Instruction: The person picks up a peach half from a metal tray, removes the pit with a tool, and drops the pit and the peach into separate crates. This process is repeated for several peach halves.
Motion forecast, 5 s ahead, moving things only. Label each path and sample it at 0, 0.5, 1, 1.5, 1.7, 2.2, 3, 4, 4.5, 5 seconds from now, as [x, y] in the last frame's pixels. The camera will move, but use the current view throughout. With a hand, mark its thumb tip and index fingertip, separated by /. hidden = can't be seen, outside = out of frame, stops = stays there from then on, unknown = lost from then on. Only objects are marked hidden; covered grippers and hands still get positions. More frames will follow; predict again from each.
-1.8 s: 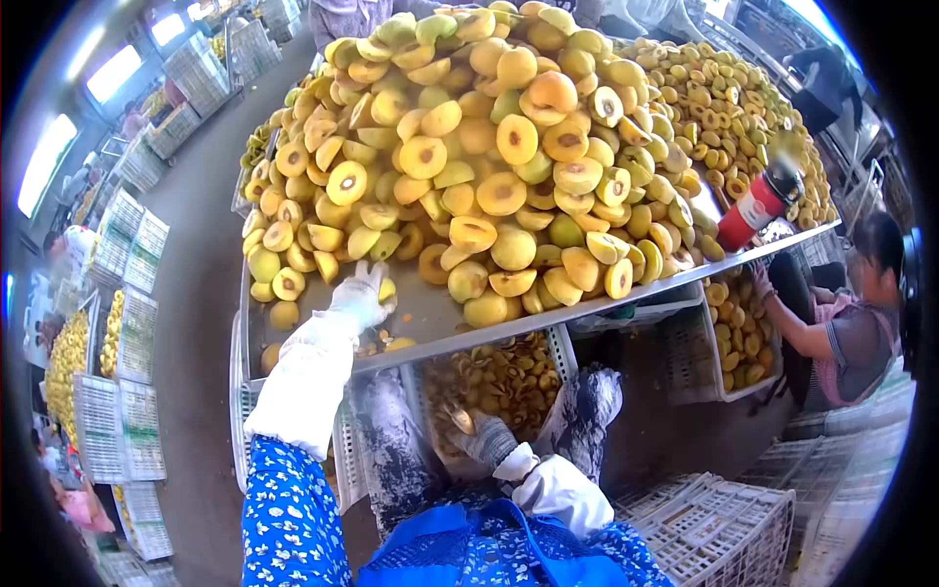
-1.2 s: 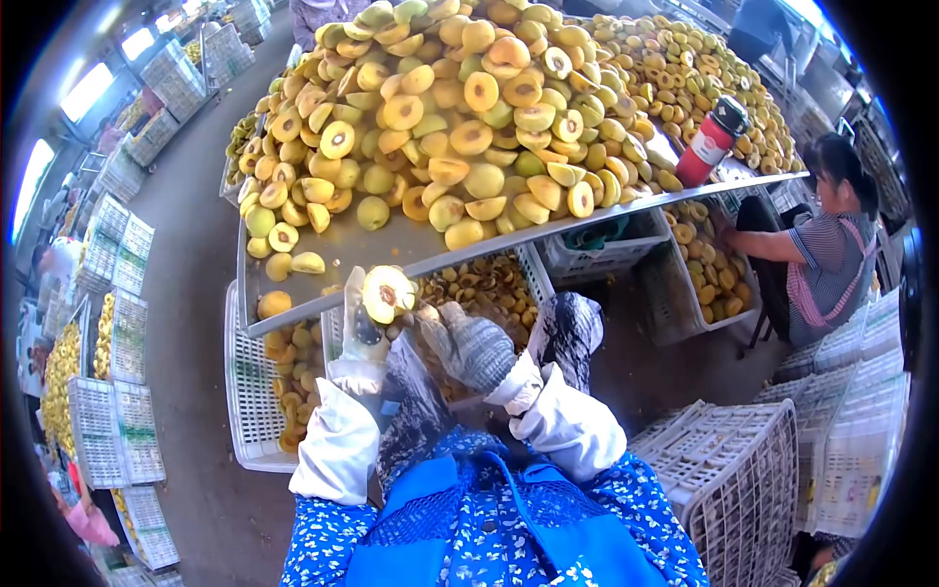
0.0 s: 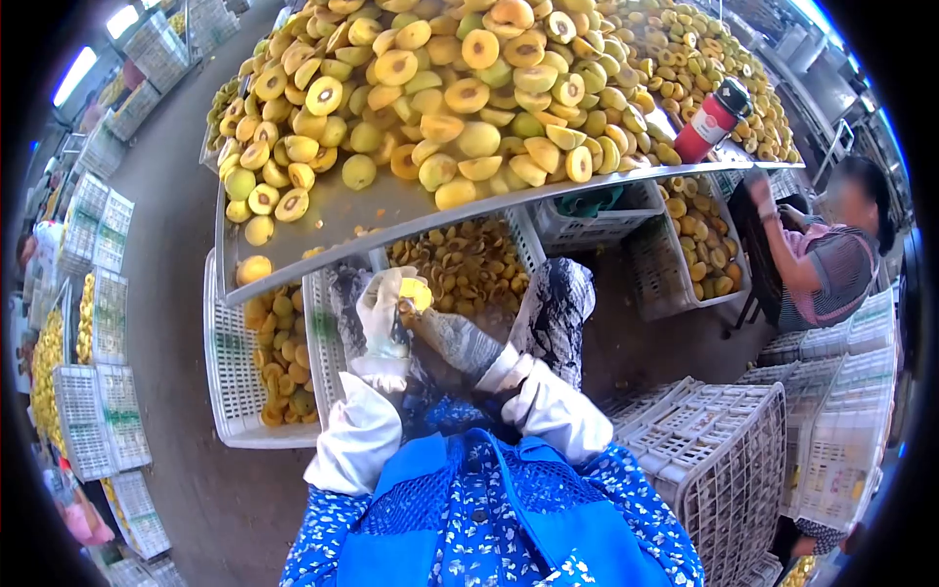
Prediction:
pitting tool: [408, 313] [429, 299] [442, 315] [412, 268] [405, 276] [415, 300] [431, 316] [422, 293] [397, 292] [427, 271]
yellow peach half: [412, 295] [343, 299] hidden hidden hidden hidden hidden hidden hidden hidden
yellow peach half: [358, 172] [358, 172] [363, 163] [375, 248] [394, 264] [408, 283] [435, 292] [353, 275] [355, 295] [356, 334]
left hand: [398, 272]/[410, 273] [326, 278]/[334, 276] [373, 177]/[349, 156] [350, 234]/[367, 229] [389, 265]/[384, 243] [384, 265]/[391, 260] [432, 280]/[438, 275] [320, 271]/[356, 259] [327, 290]/[344, 274] [347, 324]/[347, 309]
right hand: [422, 324]/[414, 336] [444, 303]/[424, 324] [442, 325]/[433, 316] [419, 282]/[420, 276] [409, 289]/[420, 288] [420, 319]/[416, 301] [430, 318]/[431, 334] [437, 311]/[430, 308] [383, 319]/[385, 290] [405, 294]/[406, 294]

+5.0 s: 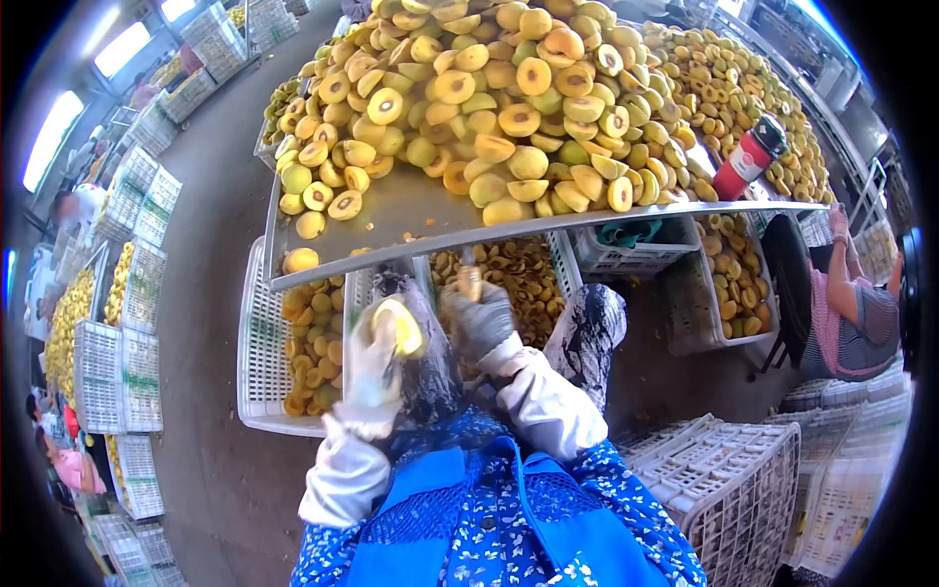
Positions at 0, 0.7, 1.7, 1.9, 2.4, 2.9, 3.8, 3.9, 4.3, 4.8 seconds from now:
pitting tool: [469, 279] [477, 299] [455, 303] [459, 301] [470, 314] [471, 312] [454, 302] [460, 293] [456, 335] [474, 327]
yellow peach half: [345, 205] [367, 213] [448, 286] [453, 287] [470, 299] [465, 291] [438, 286] [400, 284] hidden hidden
yellow peach half: [357, 179] [357, 179] [357, 179] [357, 179] [357, 179] [357, 179] [357, 179] [357, 179] [357, 179] [378, 164]
left hand: [390, 316]/[391, 304] [375, 210]/[358, 193] [419, 267]/[433, 267] [419, 267]/[437, 267] [461, 274]/[475, 281] [455, 264]/[468, 271] [418, 265]/[439, 261] [382, 265]/[385, 257] [357, 165]/[330, 143] [391, 176]/[368, 147]
right hand: [447, 298]/[448, 299] [479, 302]/[479, 300] [461, 326]/[465, 314] [469, 323]/[473, 317] [477, 319]/[473, 339] [469, 321]/[462, 328] [456, 323]/[446, 335] [463, 310]/[451, 324] [463, 338]/[457, 342] [470, 319]/[463, 315]

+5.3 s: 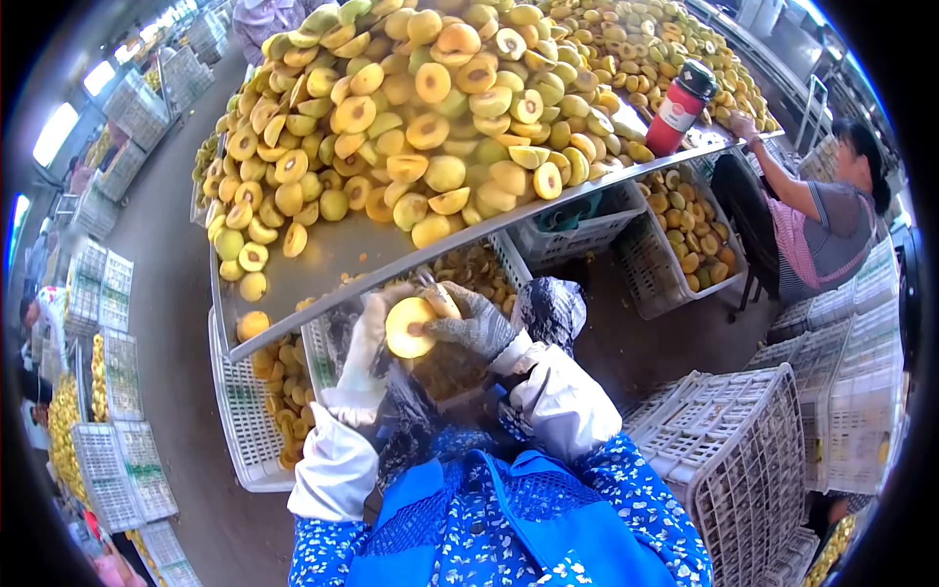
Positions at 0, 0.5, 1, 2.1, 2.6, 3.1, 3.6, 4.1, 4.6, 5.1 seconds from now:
pitting tool: [439, 298] [425, 347] [420, 347] [411, 337] [418, 352] [427, 369] [419, 333] [376, 362] [408, 331] [418, 329]
yellow peach half: [411, 326] [404, 336] [405, 328] [397, 314] [407, 329] [424, 343] [356, 342] [365, 353] [367, 349] [388, 357]
left hand: [388, 313]/[410, 299] [380, 326]/[395, 314] [376, 315]/[387, 315] [370, 301]/[381, 299] [380, 314]/[403, 314] [402, 321]/[428, 325] [318, 340]/[337, 329] [334, 348]/[353, 345] [372, 342]/[350, 339] [403, 361]/[401, 354]
right hand: [426, 322]/[427, 293] [429, 356]/[445, 352] [429, 370]/[422, 349] [410, 350]/[407, 349] [415, 355]/[413, 374] [435, 373]/[435, 397] [424, 344]/[423, 365] [373, 379]/[381, 358] [387, 353]/[388, 344] [409, 355]/[405, 343]

